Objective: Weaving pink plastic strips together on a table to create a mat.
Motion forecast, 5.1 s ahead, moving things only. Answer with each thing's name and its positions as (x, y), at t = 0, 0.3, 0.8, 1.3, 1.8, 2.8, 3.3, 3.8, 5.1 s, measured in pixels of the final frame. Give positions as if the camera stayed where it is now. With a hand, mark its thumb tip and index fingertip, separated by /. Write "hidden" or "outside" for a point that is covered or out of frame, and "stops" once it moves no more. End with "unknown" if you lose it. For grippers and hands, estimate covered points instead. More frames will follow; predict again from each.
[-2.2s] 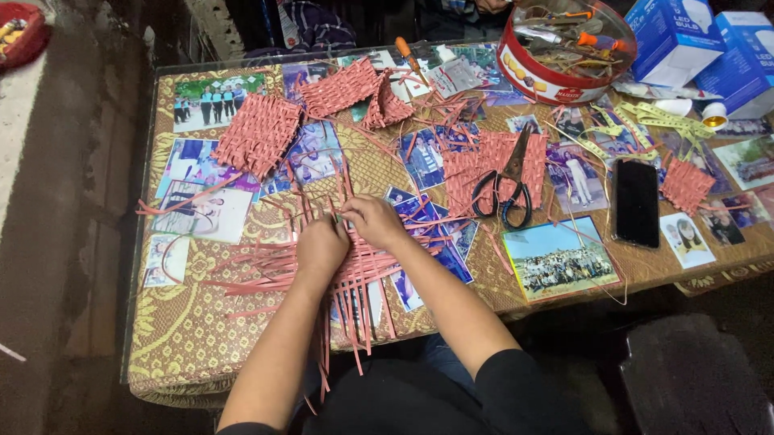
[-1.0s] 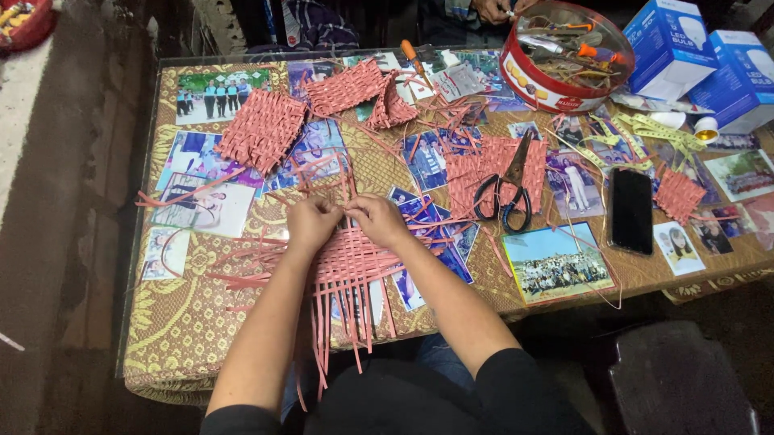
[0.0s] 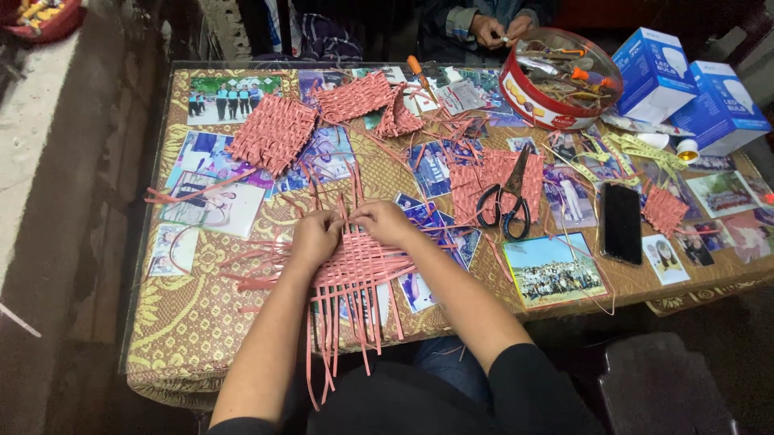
partly woven pink mat with long loose strips: (351, 260) (350, 257) (348, 260) (348, 258) (348, 259) (342, 263) (340, 262) (338, 261) (333, 260)
left hand: (344, 224)/(343, 223) (336, 225)/(336, 227) (329, 228)/(332, 221) (331, 228)/(334, 220) (328, 227)/(331, 215) (333, 210)/(321, 227) (343, 220)/(328, 230) (343, 210)/(328, 215) (315, 201)/(307, 195)
right hand: (355, 220)/(349, 219) (384, 217)/(382, 215) (379, 227)/(378, 228) (382, 223)/(383, 226) (363, 205)/(360, 202) (346, 228)/(345, 229) (346, 228)/(344, 230) stops

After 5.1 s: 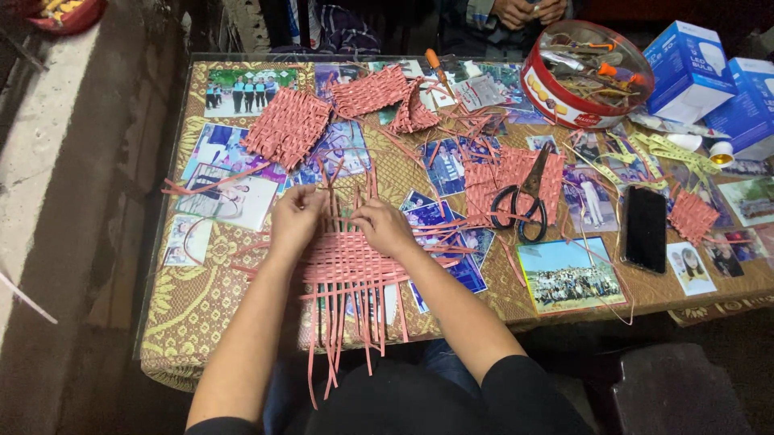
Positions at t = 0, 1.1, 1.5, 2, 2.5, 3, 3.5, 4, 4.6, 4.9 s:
left hand: (326, 198)/(319, 190) (332, 217)/(330, 220) (326, 220)/(325, 221) (328, 223)/(330, 219) (325, 219)/(331, 217) (324, 222)/(327, 215) (325, 223)/(327, 228) (326, 227)/(324, 232) (328, 238)/(327, 234) (326, 232)/(328, 231)
right hand: (353, 222)/(352, 221) (356, 221)/(354, 221) (355, 221)/(354, 221) (355, 221)/(355, 221) (354, 222)/(354, 222) (354, 221)/(353, 223) (382, 212)/(378, 208) (405, 229)/(403, 226) (389, 226)/(390, 225) (394, 231)/(396, 225)

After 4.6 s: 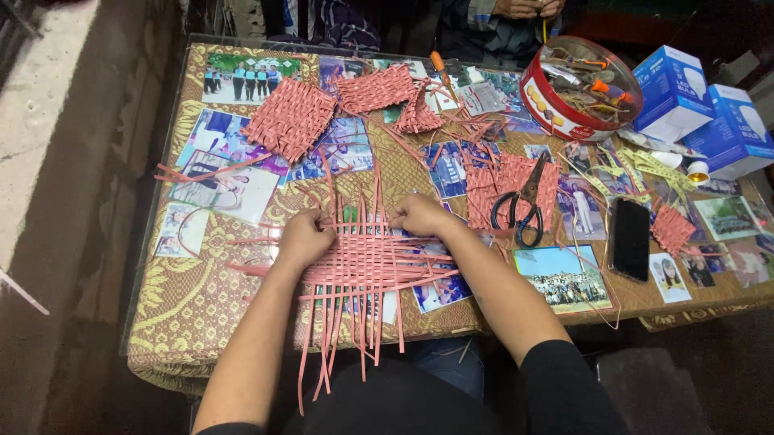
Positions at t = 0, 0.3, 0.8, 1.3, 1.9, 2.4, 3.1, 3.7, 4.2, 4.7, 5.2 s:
partly woven pink mat with long loose strips: (351, 260) (350, 257) (350, 259) (348, 256) (343, 259) (344, 260) (340, 258) (335, 258) stops
left hand: (331, 235)/(329, 230) (328, 228)/(330, 227) (326, 227)/(331, 227) (317, 220)/(314, 201) (314, 222)/(300, 197) (314, 223)/(299, 196) (310, 223)/(294, 197) (313, 199)/(309, 205) (307, 213)/(308, 219) (304, 221)/(303, 224) (316, 236)/(316, 224)
right hand: (391, 225)/(391, 224) (397, 230)/(398, 224) (398, 225)/(399, 226) (394, 219)/(397, 209) (341, 222)/(339, 219) (335, 222)/(330, 217) stops

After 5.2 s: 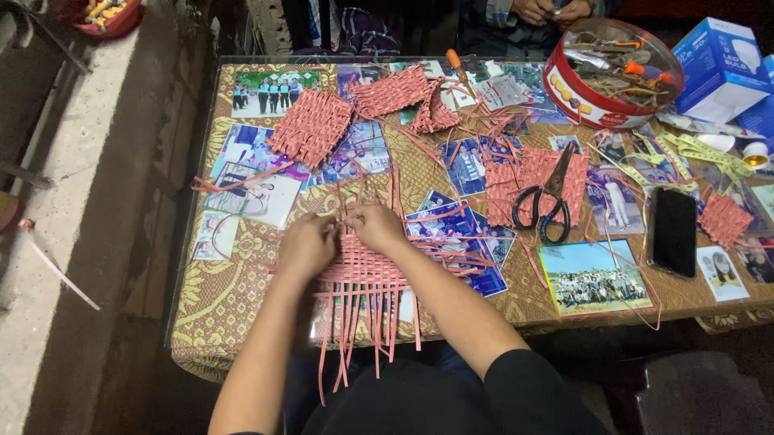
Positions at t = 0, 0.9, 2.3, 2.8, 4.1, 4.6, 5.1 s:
partly woven pink mat with long loose strips: (351, 259) (368, 255) (369, 256) (373, 258) stops
left hand: (334, 237)/(335, 225) (355, 238)/(345, 222) (355, 244)/(361, 223) (376, 238)/(362, 223) (379, 242)/(380, 229) stops
right hand: (350, 223)/(347, 223) (412, 217)/(415, 217) (421, 219)/(423, 223) (414, 226)/(416, 228) (408, 226)/(408, 230) (408, 230)/(410, 233) (415, 229)/(418, 232)

